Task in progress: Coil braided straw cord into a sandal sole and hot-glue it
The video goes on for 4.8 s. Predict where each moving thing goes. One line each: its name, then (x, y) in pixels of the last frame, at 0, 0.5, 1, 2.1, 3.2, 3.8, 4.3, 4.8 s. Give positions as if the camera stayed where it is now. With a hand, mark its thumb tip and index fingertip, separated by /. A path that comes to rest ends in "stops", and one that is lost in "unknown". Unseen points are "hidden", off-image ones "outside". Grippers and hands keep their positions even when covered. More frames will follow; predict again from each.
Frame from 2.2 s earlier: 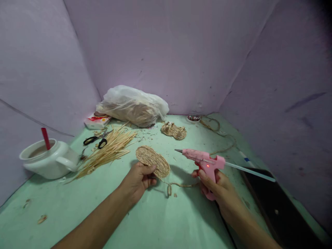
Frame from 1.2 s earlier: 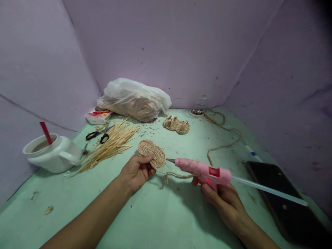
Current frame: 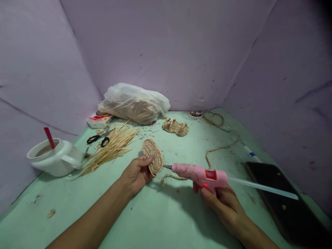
pink hot glue gun: (204, 176) (204, 176) (205, 174) (206, 173) (207, 172) (208, 171) (210, 170) (205, 144)
coiled oval straw sole: (153, 156) (153, 157) (153, 158) (156, 160) (159, 164) (159, 166) (160, 167) (157, 162)
left hand: (154, 158)/(154, 156) (155, 158)/(152, 157) (156, 159)/(153, 157) (158, 162)/(157, 160) (162, 168)/(163, 167) (162, 169)/(163, 169) (163, 170)/(164, 170) (160, 165)/(157, 165)
right hand: (201, 189)/(196, 194) (201, 189)/(197, 197) (201, 186)/(200, 196) (202, 185)/(203, 197) (203, 183)/(204, 197) (203, 182)/(204, 195) (204, 182)/(202, 192) (200, 146)/(203, 153)

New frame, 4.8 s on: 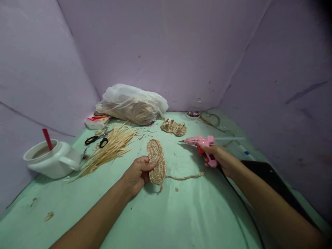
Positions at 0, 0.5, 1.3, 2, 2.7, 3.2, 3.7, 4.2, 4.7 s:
coiled oval straw sole: (157, 162) (156, 160) (153, 154) (153, 158) stops
braided straw cord: (196, 176) (196, 176) (196, 174) (200, 174) (203, 170) (203, 164) (204, 164) (204, 163) (207, 168)
left hand: (160, 165)/(156, 165) (160, 163)/(158, 163) (157, 155)/(150, 162) (157, 159)/(151, 163) (158, 160)/(152, 163) (159, 163)/(151, 166) (160, 164)/(154, 167) (158, 163)/(152, 164) (157, 163)/(151, 164)
right hand: (198, 146)/(200, 152) (199, 143)/(207, 147) (158, 184)/(160, 185) (165, 178)/(168, 180) (170, 174)/(170, 175) (173, 172)/(171, 172) (173, 172)/(173, 175) (177, 173)/(171, 173) (176, 178)/(176, 184)

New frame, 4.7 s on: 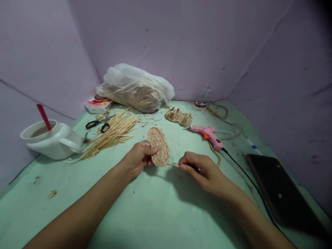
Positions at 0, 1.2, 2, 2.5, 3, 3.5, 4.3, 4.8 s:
coiled oval straw sole: (159, 147) (164, 153) (165, 155) (166, 155) (167, 157) (168, 159) (167, 161) (167, 161)
braided straw cord: (218, 158) (217, 156) (218, 153) (219, 153) (218, 152) (218, 152) (216, 151) (216, 150)
left hand: (161, 150)/(155, 151) (167, 156)/(163, 158) (169, 158)/(166, 159) (169, 159)/(165, 159) (171, 161)/(166, 162) (172, 163)/(167, 164) (170, 166)/(166, 167) (169, 165)/(166, 167)
right hand: (180, 166)/(180, 172) (177, 164)/(179, 164) (181, 161)/(179, 160) (183, 159)/(180, 161) (183, 163)/(182, 166) (181, 163)/(179, 162) (179, 165)/(180, 165) (181, 160)/(185, 161)

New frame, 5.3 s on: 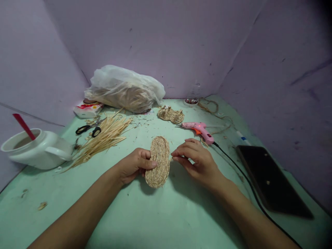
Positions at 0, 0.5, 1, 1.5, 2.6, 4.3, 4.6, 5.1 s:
pink hot glue gun: (199, 129) (199, 129) (199, 129) (199, 129) (199, 129) (202, 128) (218, 123) (196, 154)
braided straw cord: (204, 145) (204, 144) (204, 144) (199, 148) (197, 147) (191, 199) stops
left hand: (160, 166)/(158, 168) (161, 168)/(158, 169) (160, 168)/(156, 171) (158, 169)/(149, 159) (154, 168)/(154, 161) (153, 168)/(154, 175) stops
right hand: (174, 156)/(172, 158) (173, 158)/(176, 160) (171, 161)/(174, 162) (163, 169)/(165, 169) (164, 170)/(167, 171) (202, 135)/(205, 136) (209, 142)/(215, 141) (195, 167)/(203, 173)

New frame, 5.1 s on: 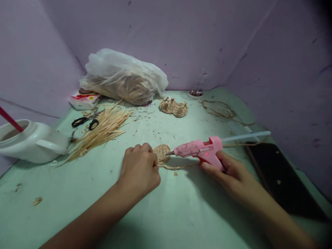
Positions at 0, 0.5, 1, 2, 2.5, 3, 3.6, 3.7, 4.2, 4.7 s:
pink hot glue gun: (203, 151) (202, 154) (211, 150) (205, 174) (201, 175) (197, 174) (198, 176) (197, 176) (195, 176) (199, 175)
right hand: (201, 164)/(209, 171) (198, 167)/(204, 177) (206, 161)/(204, 167) (201, 189)/(204, 198) (199, 189)/(207, 203) (197, 190)/(202, 198) (201, 192)/(203, 200) (201, 192)/(203, 200) (199, 190)/(199, 196) (204, 190)/(204, 198)

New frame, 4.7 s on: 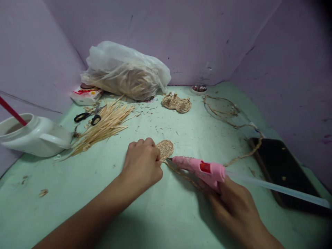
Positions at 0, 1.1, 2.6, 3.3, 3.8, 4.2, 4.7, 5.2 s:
pink hot glue gun: (203, 169) (208, 167) (208, 116) (209, 120) stops
braided straw cord: (240, 158) (240, 158) (240, 158) (228, 154) (226, 153) (227, 152) (234, 149) (236, 149)
right hand: (207, 184)/(207, 193) (209, 179)/(210, 189) (207, 121)/(210, 124) (176, 160)/(178, 164) (173, 157)/(174, 159) (173, 157)/(175, 158) (175, 154)/(176, 155) (176, 154)/(177, 144)

